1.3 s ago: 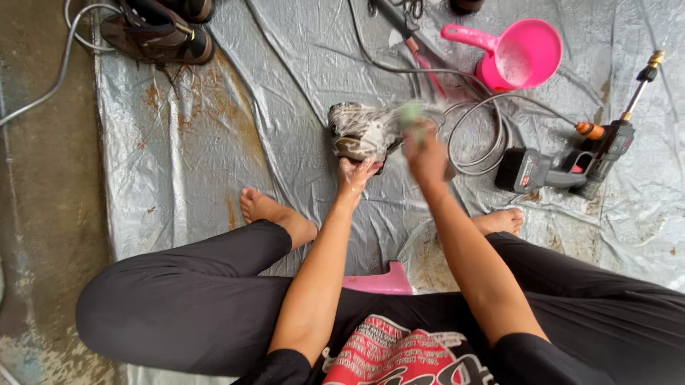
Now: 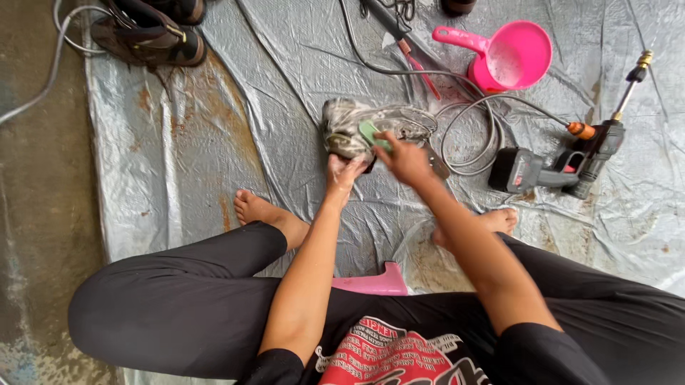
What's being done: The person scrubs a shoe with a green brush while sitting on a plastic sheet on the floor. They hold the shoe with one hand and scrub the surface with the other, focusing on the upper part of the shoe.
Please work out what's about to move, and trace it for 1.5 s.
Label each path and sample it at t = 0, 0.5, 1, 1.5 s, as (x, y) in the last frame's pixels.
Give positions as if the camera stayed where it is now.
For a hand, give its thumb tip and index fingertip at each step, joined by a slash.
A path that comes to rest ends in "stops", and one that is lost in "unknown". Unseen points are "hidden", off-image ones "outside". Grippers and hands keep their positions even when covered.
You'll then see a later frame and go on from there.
soapy shoe: (353, 127) (356, 141) (356, 124) (355, 123)
green scrub brush: (372, 135) (506, 55) (416, 68) (369, 98)
left hand: (367, 148)/(351, 146) (334, 150)/(333, 159) (326, 128)/(316, 137) (336, 125)/(332, 127)
right hand: (376, 145)/(380, 132) (493, 75)/(510, 71) (429, 97)/(438, 83) (361, 119)/(366, 102)

